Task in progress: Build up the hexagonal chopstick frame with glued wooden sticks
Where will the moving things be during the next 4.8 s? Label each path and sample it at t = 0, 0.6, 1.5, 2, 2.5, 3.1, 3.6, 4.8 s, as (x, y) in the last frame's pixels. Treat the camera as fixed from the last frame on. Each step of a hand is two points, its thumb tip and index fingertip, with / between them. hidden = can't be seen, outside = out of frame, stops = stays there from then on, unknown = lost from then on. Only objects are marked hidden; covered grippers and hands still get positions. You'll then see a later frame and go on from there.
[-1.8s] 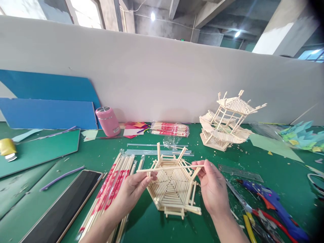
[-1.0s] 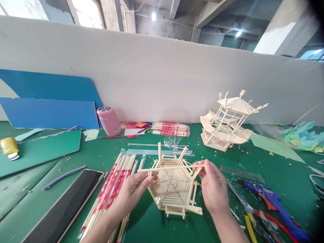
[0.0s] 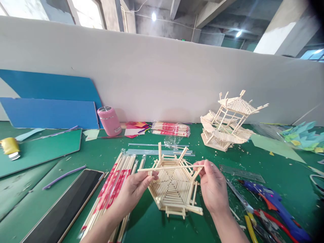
right hand: (206, 163)/(199, 165) (206, 163)/(199, 165) (208, 163)/(201, 162) (207, 163)/(200, 161) (207, 163)/(201, 162) (202, 170)/(205, 156) (200, 172)/(199, 165) (161, 171)/(153, 172)

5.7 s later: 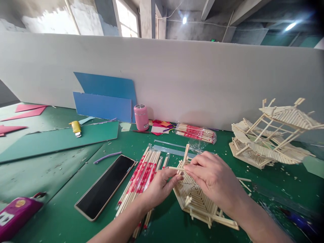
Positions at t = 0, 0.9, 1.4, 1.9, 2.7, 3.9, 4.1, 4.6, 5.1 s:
left hand: (182, 176)/(184, 183) (184, 170)/(188, 184) (183, 164)/(185, 183) (185, 164)/(188, 179) (184, 164)/(187, 180) (183, 165)/(188, 180) (181, 164)/(187, 179) stops
right hand: (191, 171)/(185, 172) (190, 170)/(183, 171) (190, 170)/(187, 173) (280, 178)/(267, 167) (247, 170)/(233, 162) (238, 168)/(231, 163) stops

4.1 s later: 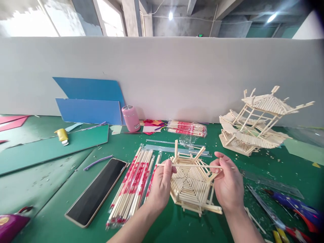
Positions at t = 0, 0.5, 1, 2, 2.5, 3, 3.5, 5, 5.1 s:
left hand: (169, 161)/(176, 174) (169, 160)/(173, 175) (169, 159)/(170, 176) (174, 168)/(180, 180) (174, 169)/(180, 177) (174, 167)/(181, 177) (179, 172)/(185, 179) (172, 162)/(177, 176) (172, 162)/(177, 177)

